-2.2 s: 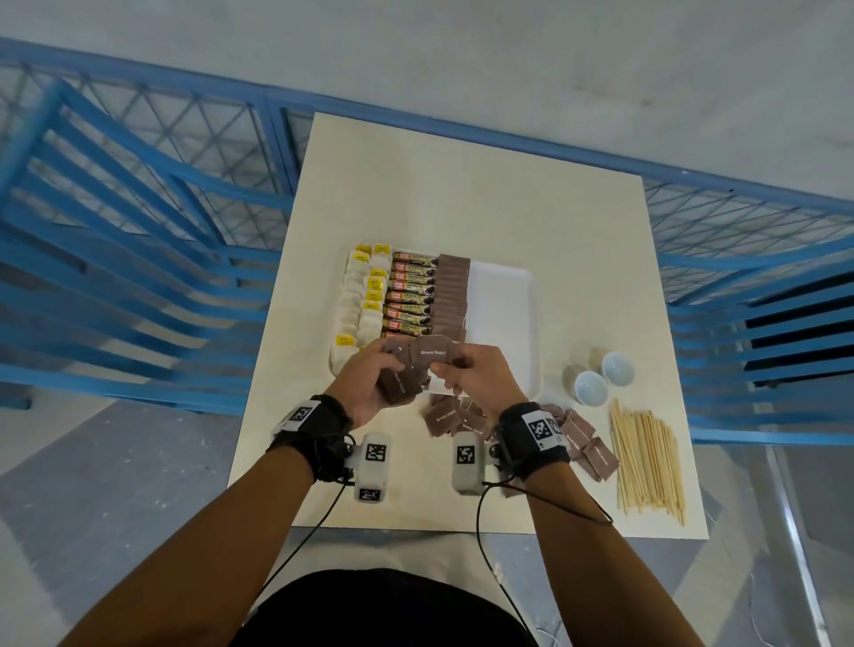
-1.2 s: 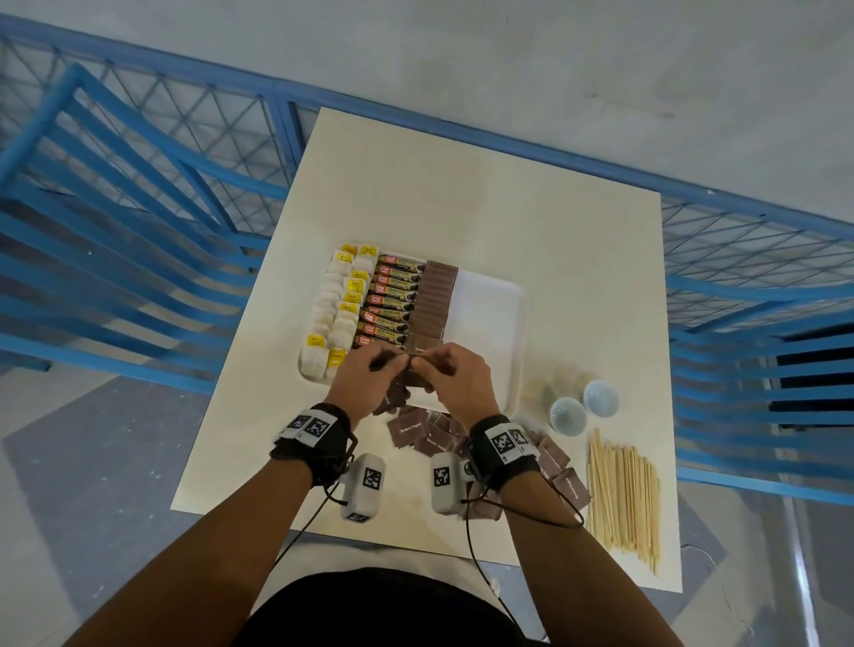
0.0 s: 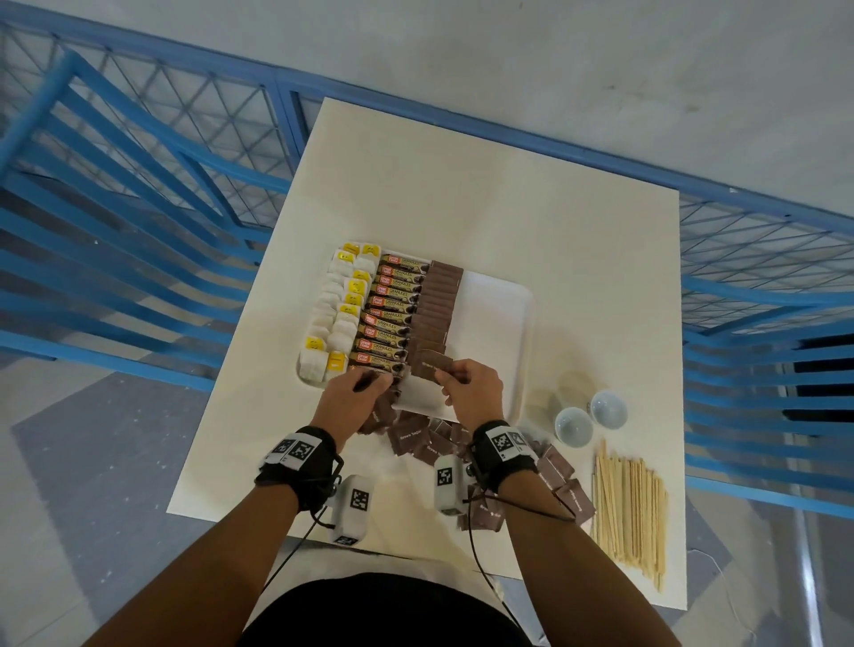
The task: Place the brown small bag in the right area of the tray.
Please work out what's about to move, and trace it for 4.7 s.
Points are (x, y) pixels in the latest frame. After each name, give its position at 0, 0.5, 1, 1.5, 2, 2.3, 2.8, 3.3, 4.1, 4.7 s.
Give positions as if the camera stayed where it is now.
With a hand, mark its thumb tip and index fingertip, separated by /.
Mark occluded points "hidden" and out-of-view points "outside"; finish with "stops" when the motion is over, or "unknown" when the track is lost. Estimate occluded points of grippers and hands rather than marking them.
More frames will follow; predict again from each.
stack of brown packets: (382, 407) (367, 407) (374, 400) (380, 395) (386, 401) (385, 403) (364, 412) (358, 415) (372, 400) (379, 406)
brown sugar packet: hidden hidden hidden hidden (405, 373) (403, 370) (428, 371) (421, 367) (420, 368) hidden
left hand: (394, 373)/(388, 382) (370, 394)/(377, 386) (380, 388)/(382, 379) (391, 370)/(386, 372) (392, 369)/(391, 376) (394, 373)/(391, 377) (367, 400)/(376, 392) (356, 411)/(367, 399) (381, 369)/(378, 380) (387, 386)/(385, 382)
right hand: (440, 372)/(444, 371) (427, 364)/(438, 368) (439, 361)/(448, 368) (398, 382)/(406, 379) (411, 372)/(414, 372) (406, 380)/(415, 382) (434, 377)/(439, 383) (425, 372)/(439, 374) (389, 398)/(394, 392) (403, 381)/(410, 381)

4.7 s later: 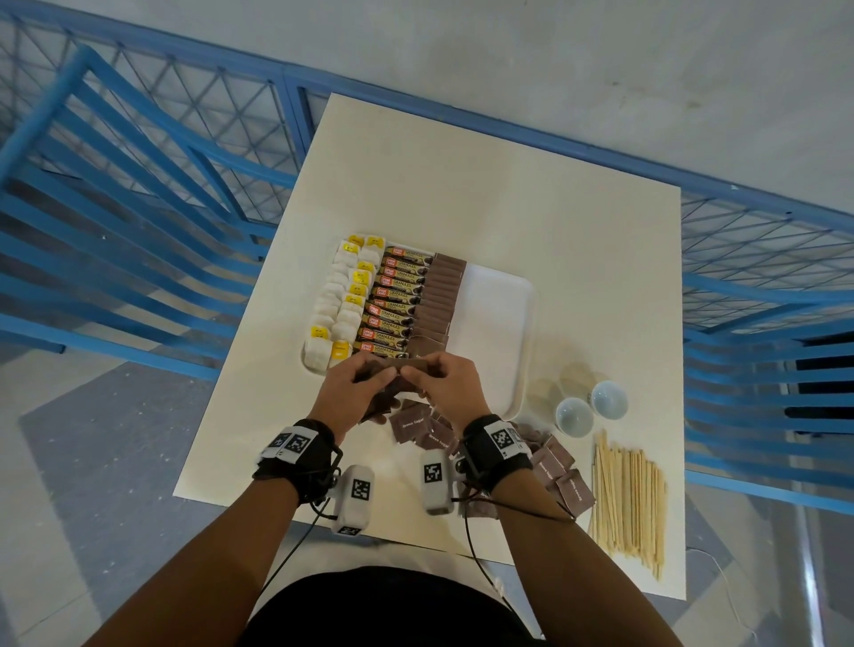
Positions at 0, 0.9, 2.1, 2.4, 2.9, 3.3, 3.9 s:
stack of brown packets: (383, 392) (358, 406) (375, 402) (382, 403) (390, 394) (400, 393) (381, 402)
brown sugar packet: (404, 367) (429, 366) hidden hidden hidden hidden hidden
brown sugar packet: hidden hidden (392, 373) (402, 370) (408, 373) stops
left hand: (391, 373)/(389, 369) (372, 391)/(370, 388) (394, 379)/(392, 374) (388, 376)/(396, 376) (403, 372)/(400, 369) (401, 365)/(401, 368) (388, 381)/(386, 382)
right hand: (406, 368)/(413, 368) (429, 372)/(439, 374) (407, 368)/(406, 366) (407, 373)/(413, 370) (411, 379)/(411, 370) (422, 370)/(417, 369) (413, 389)/(421, 388)

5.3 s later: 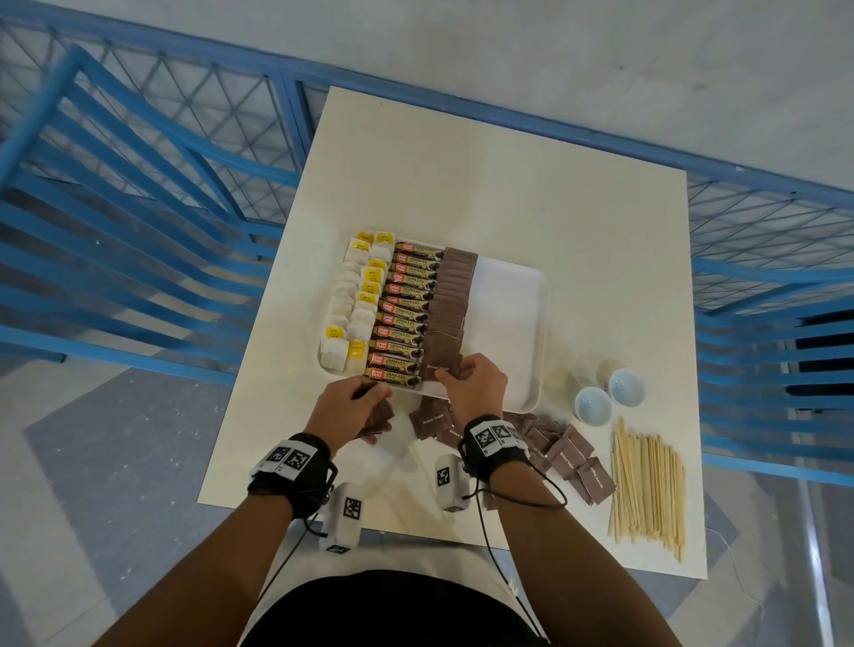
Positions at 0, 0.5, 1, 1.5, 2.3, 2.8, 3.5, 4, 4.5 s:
stack of brown packets: (376, 412) (379, 413) (385, 402) (400, 395) (422, 391) (411, 398) (381, 410) (377, 403) (388, 390)
brown sugar packet: hidden hidden hidden (409, 367) (431, 378) stops
left hand: (388, 389)/(388, 394) (388, 389)/(390, 395) (380, 410)/(398, 396) (412, 374)/(412, 376) (425, 362)/(425, 366) (418, 376)/(415, 381) (373, 413)/(381, 399) (371, 405)/(381, 393) (381, 397)/(391, 379)
right hand: (439, 368)/(456, 369) (442, 366)/(461, 365) (448, 360)/(468, 358) (420, 376)/(425, 368) (444, 372)/(450, 380) (439, 383)/(447, 387) (446, 382)/(451, 384) (443, 386)/(456, 392) (445, 375)/(462, 379)

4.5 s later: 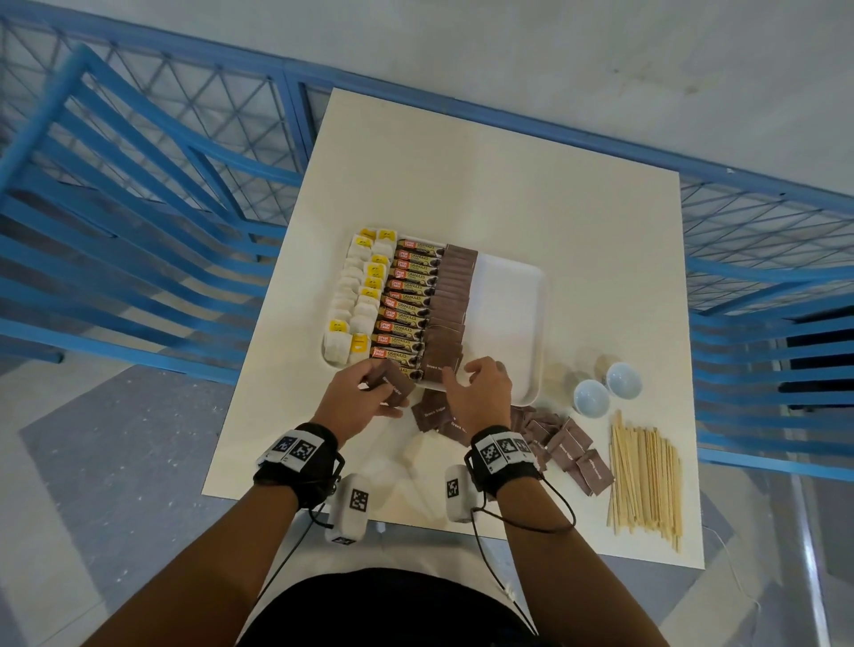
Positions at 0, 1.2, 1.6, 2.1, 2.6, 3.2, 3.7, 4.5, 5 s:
brown sugar packet: hidden (426, 376) (446, 365) (440, 375) stops
bunch of brown packets: (434, 414) (434, 414) (434, 414) (434, 414) (451, 416) (443, 426) (396, 404) (420, 361) (415, 338)
left hand: (384, 389)/(394, 371) (415, 357)/(410, 366) (392, 354)/(394, 376) (396, 391)/(396, 406) (430, 423)/(432, 396) (434, 448)/(431, 412) (410, 415)/(404, 407) (411, 362)/(424, 342) (439, 335)/(439, 334)
right hand: (447, 368)/(464, 372) (433, 375)/(444, 383) (459, 371)/(461, 376) (443, 376)/(453, 384) (471, 425)/(477, 411) (469, 444)/(468, 418) (464, 421)/(473, 416) (444, 362)/(450, 352) (443, 337)/(449, 337)

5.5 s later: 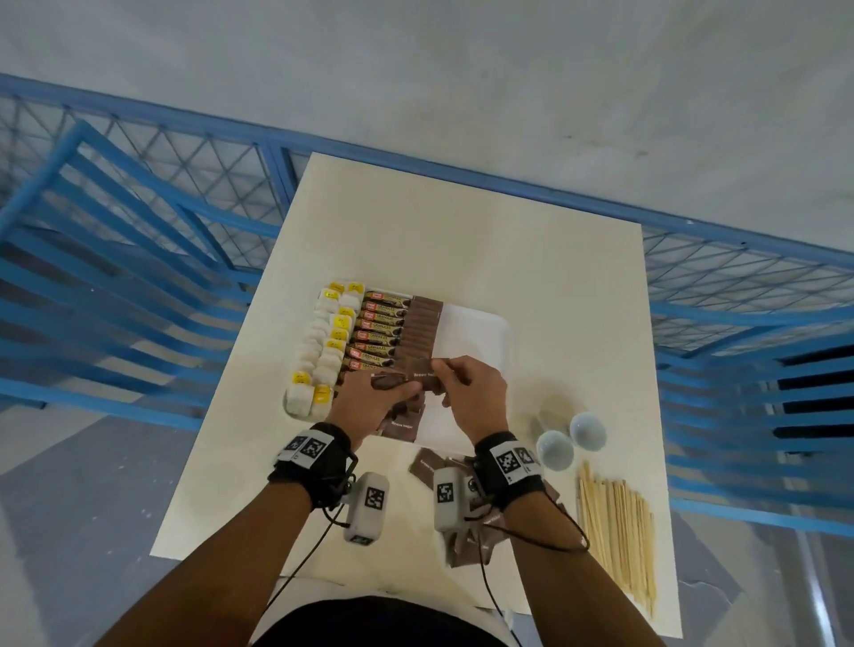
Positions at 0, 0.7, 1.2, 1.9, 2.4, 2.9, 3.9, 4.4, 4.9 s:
bunch of brown packets: (392, 386) (391, 358) (381, 371) (390, 365) (396, 358) (401, 372) (400, 364) (384, 370) (387, 372)
brown sugar packet: (424, 378) (459, 319) (458, 314) stops
brown sugar packet: hidden hidden hidden hidden hidden (411, 338) (412, 343) (457, 320) (455, 316)
left hand: (416, 385)/(412, 390) (414, 351)/(410, 369) (393, 361)/(398, 362) (392, 363)/(404, 351) (414, 354)/(409, 347) (405, 345)/(409, 346) (405, 334)/(407, 345) (391, 358)/(395, 355) (385, 373)/(395, 359)
right hand: (438, 363)/(438, 373) (463, 328)/(468, 331) (462, 322)/(467, 324) (470, 315)/(482, 319) (416, 343)/(415, 343) (421, 339)/(418, 341) (419, 350)/(424, 354) (460, 326)/(468, 331) (458, 320)/(472, 323)

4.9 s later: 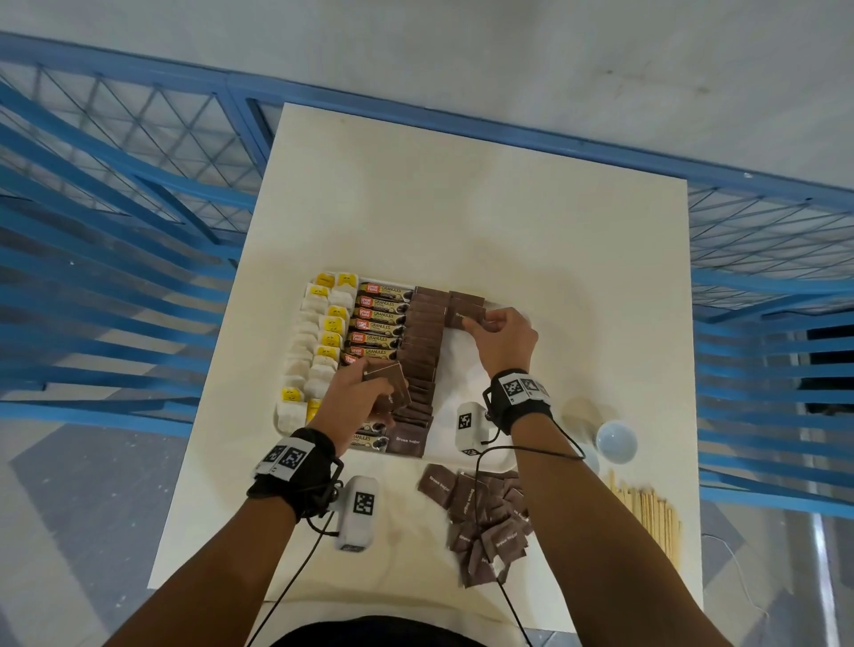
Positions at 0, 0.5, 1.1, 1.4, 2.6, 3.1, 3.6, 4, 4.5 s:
brown sugar packet: hidden hidden hidden (405, 359) (413, 357) (473, 323) (466, 320) stops
left hand: (385, 390)/(396, 372) (386, 394)/(394, 370) (404, 380)/(402, 365) (402, 366)/(401, 362) (398, 357)/(399, 363) (384, 380)/(392, 366) (381, 383)/(391, 369) (382, 384)/(391, 369) (393, 382)/(395, 367)
right hand: (468, 317)/(485, 319) (470, 323)/(482, 322) (421, 346)/(424, 342) (416, 356)/(412, 353) (428, 354)/(422, 358) (471, 329)/(482, 342) (460, 326)/(481, 318) (469, 326)/(488, 319) (473, 322)/(479, 320)

